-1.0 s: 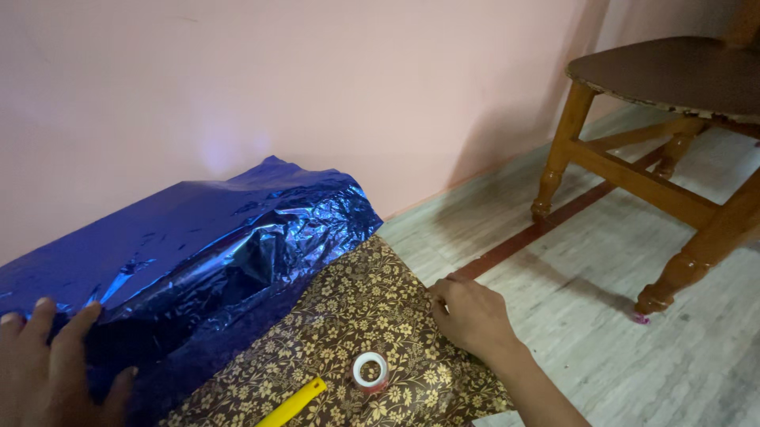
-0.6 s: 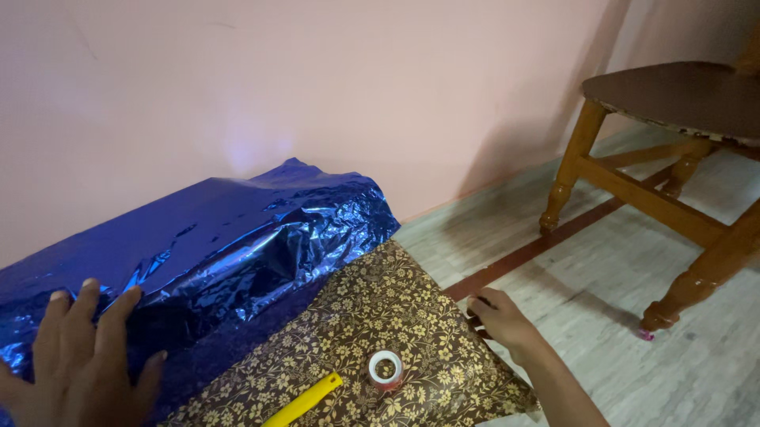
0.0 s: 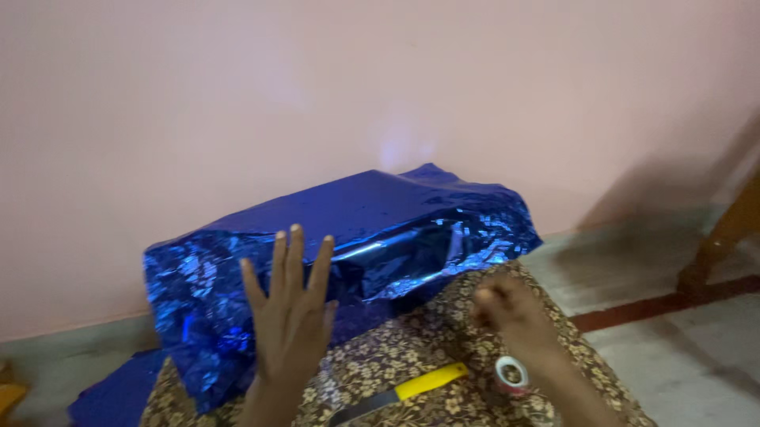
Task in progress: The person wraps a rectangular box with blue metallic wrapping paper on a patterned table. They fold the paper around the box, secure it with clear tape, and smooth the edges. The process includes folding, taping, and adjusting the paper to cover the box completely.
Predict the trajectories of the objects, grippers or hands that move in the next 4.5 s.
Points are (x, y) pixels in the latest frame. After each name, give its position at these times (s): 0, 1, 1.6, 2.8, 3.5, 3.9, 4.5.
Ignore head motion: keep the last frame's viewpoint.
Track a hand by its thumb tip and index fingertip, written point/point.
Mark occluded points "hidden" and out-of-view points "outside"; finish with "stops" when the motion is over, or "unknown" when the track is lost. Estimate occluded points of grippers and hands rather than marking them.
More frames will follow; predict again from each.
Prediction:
blue metallic wrapping paper: (338, 255) (363, 253) (363, 252) (354, 254) (361, 253) stops
small strip of clear tape: (479, 301) (345, 308) (346, 306) (344, 307) (352, 304) (354, 296) hidden
left hand: (335, 304)/(327, 236) (338, 310)/(329, 249) (342, 306)/(326, 250) (337, 313)/(322, 249) (340, 316)/(329, 249) (342, 316)/(333, 249) (345, 315)/(336, 248)
right hand: (487, 295)/(482, 302) (359, 313)/(353, 302) (364, 325)/(347, 304) (368, 326)/(349, 308) (356, 303)/(365, 292) (357, 293)/(375, 278) (370, 276)/(386, 264)

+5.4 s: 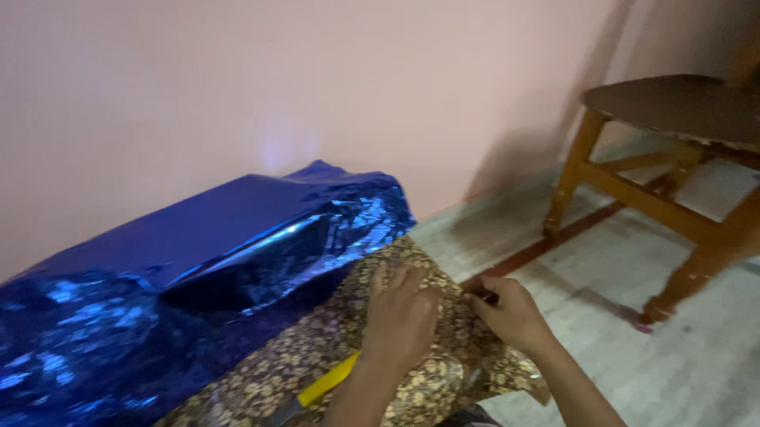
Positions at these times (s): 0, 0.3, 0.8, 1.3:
left hand: (431, 307)/(434, 293) (485, 332)/(486, 322) (483, 333)/(483, 316) (503, 362)/(504, 358)
right hand: (468, 301)/(465, 293) (497, 332)/(487, 327) (499, 332)/(497, 328) (502, 340)/(497, 337)

